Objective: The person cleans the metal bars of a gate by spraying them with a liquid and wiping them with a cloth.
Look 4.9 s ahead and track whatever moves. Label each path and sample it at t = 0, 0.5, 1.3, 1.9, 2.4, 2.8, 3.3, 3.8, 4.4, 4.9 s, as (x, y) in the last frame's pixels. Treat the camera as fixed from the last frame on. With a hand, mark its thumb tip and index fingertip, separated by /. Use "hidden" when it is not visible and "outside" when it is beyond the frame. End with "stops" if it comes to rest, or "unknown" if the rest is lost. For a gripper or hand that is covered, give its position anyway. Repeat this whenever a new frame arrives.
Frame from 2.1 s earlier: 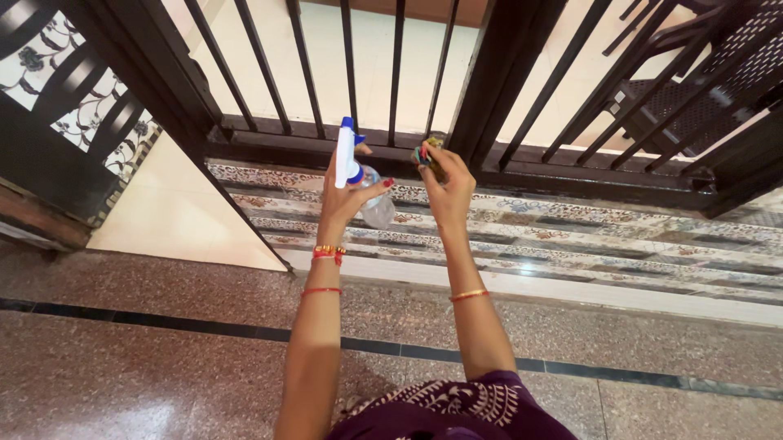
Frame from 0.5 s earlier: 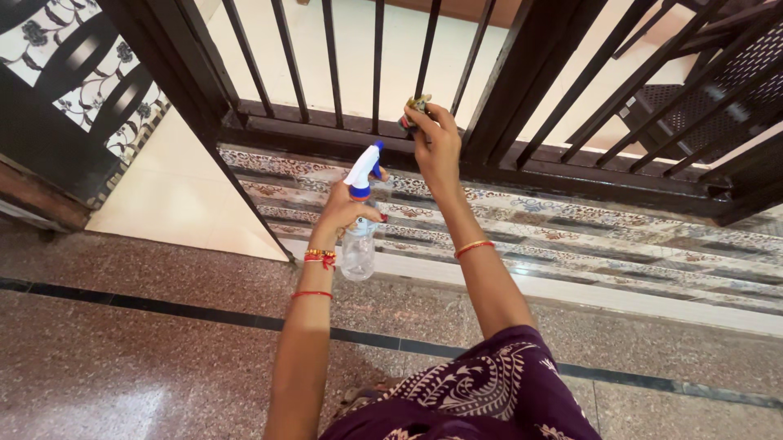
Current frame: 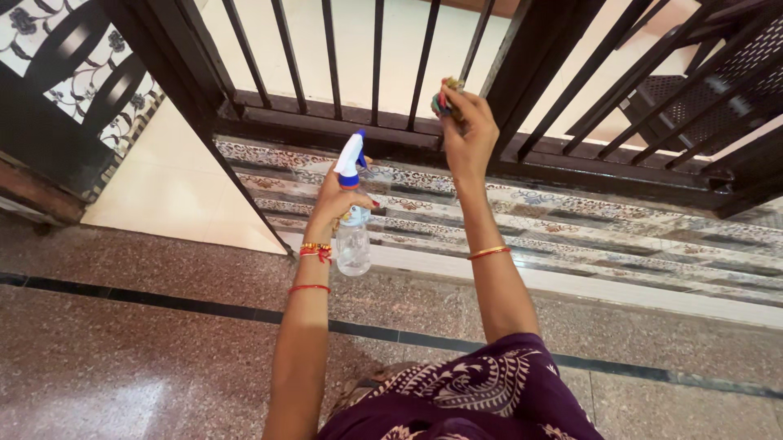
clear spray bottle with white and blue nozzle: (351, 205) (345, 191) (363, 190) (387, 185) (436, 126) (434, 149) (424, 130) (407, 99) (417, 98) (418, 84)
crumpled multicoloured cloth: (448, 99) (447, 74) (429, 66) (445, 117) (569, 10) (507, 102) (508, 102) (546, 15) (544, 39) (546, 30)
left hand: (374, 204)/(367, 163) (368, 185)/(362, 145) (381, 201)/(388, 141) (407, 195)/(418, 137) (459, 146)/(475, 76) (454, 163)/(465, 104) (445, 147)/(454, 76) (431, 118)/(434, 37) (433, 122)/(454, 47) (430, 107)/(460, 34)
right hand: (442, 109)/(443, 85) (439, 86)/(444, 59) (436, 87)/(421, 61) (449, 131)/(438, 111) (569, 33)/outside (500, 123)/(500, 98) (511, 113)/(512, 94) (557, 27)/(565, 6) (548, 62)/(547, 45) (553, 54)/(552, 36)

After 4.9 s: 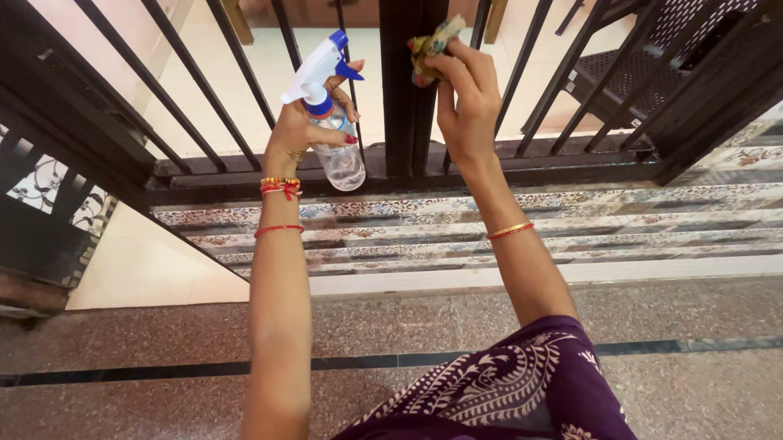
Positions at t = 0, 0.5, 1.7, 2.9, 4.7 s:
crumpled multicoloured cloth: (432, 53) hidden (417, 2) (482, 53) hidden
right hand: (446, 72)/(437, 57) (407, 17)/outside (445, 12)/outside (473, 68)/(470, 50) (414, 1)/outside

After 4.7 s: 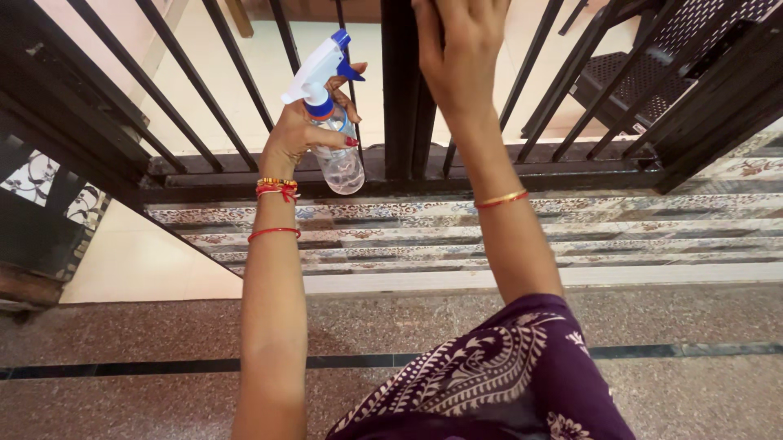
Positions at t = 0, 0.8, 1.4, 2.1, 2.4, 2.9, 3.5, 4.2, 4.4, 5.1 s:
crumpled multicoloured cloth: hidden (417, 159) (439, 95) (421, 177) (440, 156) (493, 4) (453, 154) (562, 14) (548, 15) (489, 147)
right hand: outside (421, 173)/(411, 157) (435, 115)/(444, 90) (423, 186)/(419, 173) (443, 156)/(440, 144) (479, 15)/outside (445, 157)/(452, 156) (543, 17)/outside (527, 20)/(538, 2) (478, 143)/(485, 138)

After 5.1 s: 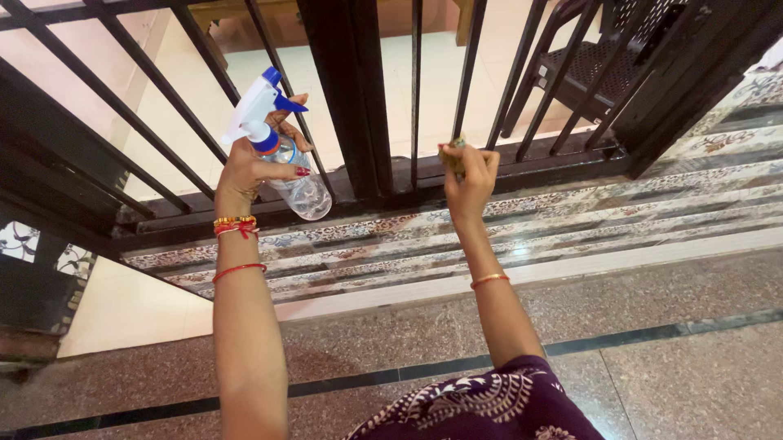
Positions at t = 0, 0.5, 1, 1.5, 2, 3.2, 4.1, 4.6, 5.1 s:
clear spray bottle with white and blue nozzle: (283, 153) (277, 153) (304, 163) (369, 185) (383, 187) stops
crumpled multicoloured cloth: (454, 155) (470, 94) (457, 91) (455, 88) (455, 87) (461, 30) (442, 170) stops
left hand: (297, 175)/(304, 102) (297, 177)/(298, 103) (329, 185)/(329, 112) (390, 207)/(394, 154) (401, 210)/(400, 185) (400, 208)/(408, 152) (397, 203)/(394, 178) (400, 202)/(395, 175) (401, 202)/(401, 154)
right hand: (443, 153)/(448, 147) (463, 108)/(471, 88) (449, 97)/(448, 85) (448, 98)/(450, 84) (447, 98)/(447, 85) (460, 24)/(463, 20) (444, 176)/(437, 167) stops

